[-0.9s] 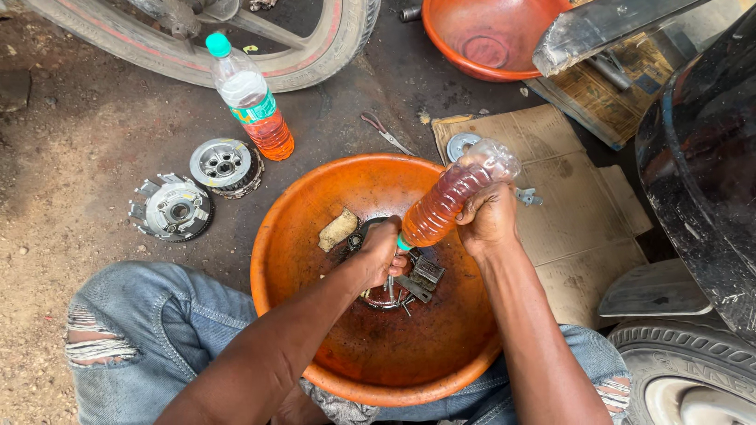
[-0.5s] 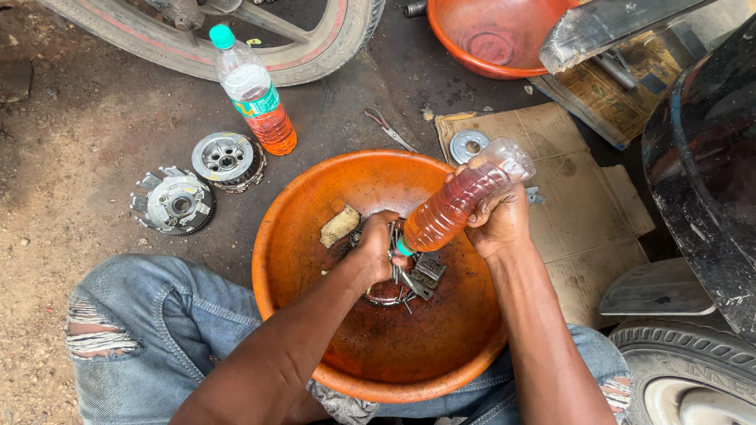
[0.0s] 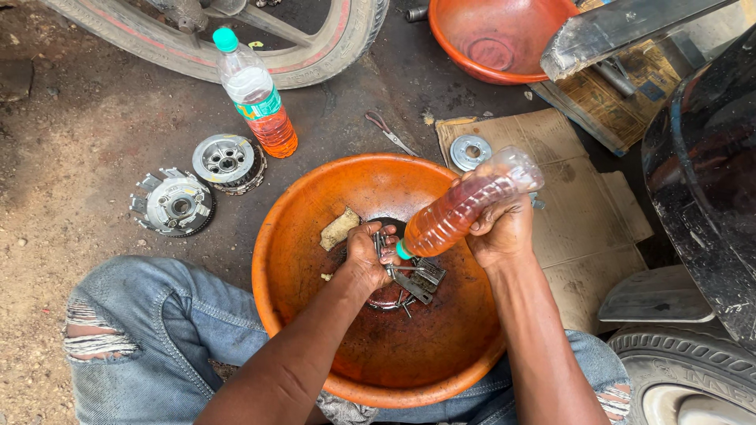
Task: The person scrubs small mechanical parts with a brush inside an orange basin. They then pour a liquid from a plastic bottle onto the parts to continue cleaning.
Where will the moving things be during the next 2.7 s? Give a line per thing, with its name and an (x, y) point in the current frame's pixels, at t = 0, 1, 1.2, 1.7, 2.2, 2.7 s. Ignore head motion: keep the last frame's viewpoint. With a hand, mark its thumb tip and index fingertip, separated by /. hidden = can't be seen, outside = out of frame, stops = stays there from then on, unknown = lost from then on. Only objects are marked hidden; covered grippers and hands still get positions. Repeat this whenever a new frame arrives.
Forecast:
unlabelled plastic bottle of reddish liquid with green cap: (469, 204) (471, 196) (483, 192) (470, 203) (455, 208) (461, 196)
bunch of long metal bolts: (382, 248) (395, 251) (400, 249) (392, 244) (377, 230) (392, 241)
left hand: (377, 224)/(387, 230) (400, 224)/(413, 235) (407, 224)/(419, 239) (401, 215)/(406, 229) (372, 204)/(385, 213) (394, 210)/(404, 225)
right hand: (477, 201)/(482, 176) (482, 185)/(483, 174) (508, 175)/(498, 175) (499, 169)/(492, 176) (463, 212)/(467, 183) (472, 195)/(476, 168)

